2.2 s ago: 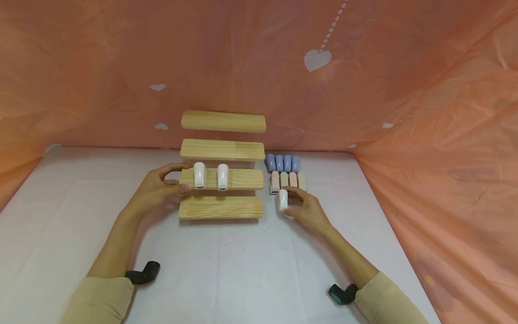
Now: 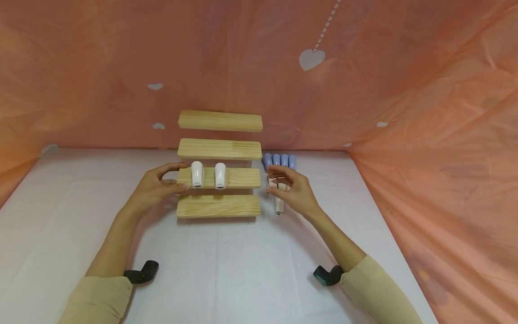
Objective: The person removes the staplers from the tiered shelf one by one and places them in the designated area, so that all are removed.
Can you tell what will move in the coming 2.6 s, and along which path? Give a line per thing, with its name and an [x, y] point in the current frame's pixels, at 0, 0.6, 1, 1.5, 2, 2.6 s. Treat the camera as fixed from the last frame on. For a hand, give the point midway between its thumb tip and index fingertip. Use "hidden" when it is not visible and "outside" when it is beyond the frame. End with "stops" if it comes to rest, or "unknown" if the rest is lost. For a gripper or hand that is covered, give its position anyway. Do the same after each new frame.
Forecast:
right hand: [265, 179] [247, 175] [230, 175] [217, 176] [216, 176] [225, 175]

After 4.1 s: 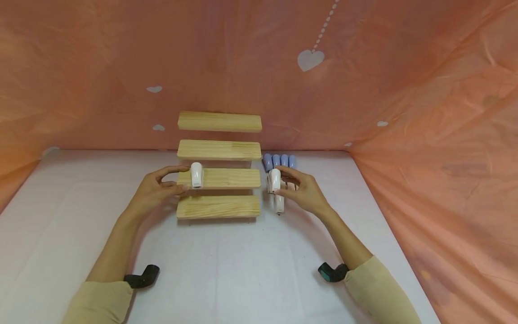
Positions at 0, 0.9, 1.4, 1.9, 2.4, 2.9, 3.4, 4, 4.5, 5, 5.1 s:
small white stapler: [274, 181] [290, 193] [289, 201] stops
right hand: [273, 180] [288, 193] [287, 200] [286, 202] [289, 198] [287, 189] [271, 184] [244, 175] [220, 174] [202, 176] [198, 176]

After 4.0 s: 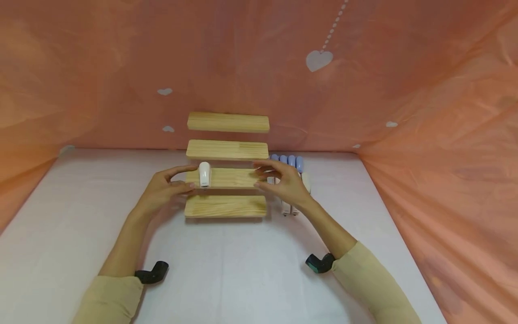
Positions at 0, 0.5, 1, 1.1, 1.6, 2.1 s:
right hand: [252, 175] [228, 173] [210, 175] [206, 175] [199, 176] [204, 174]

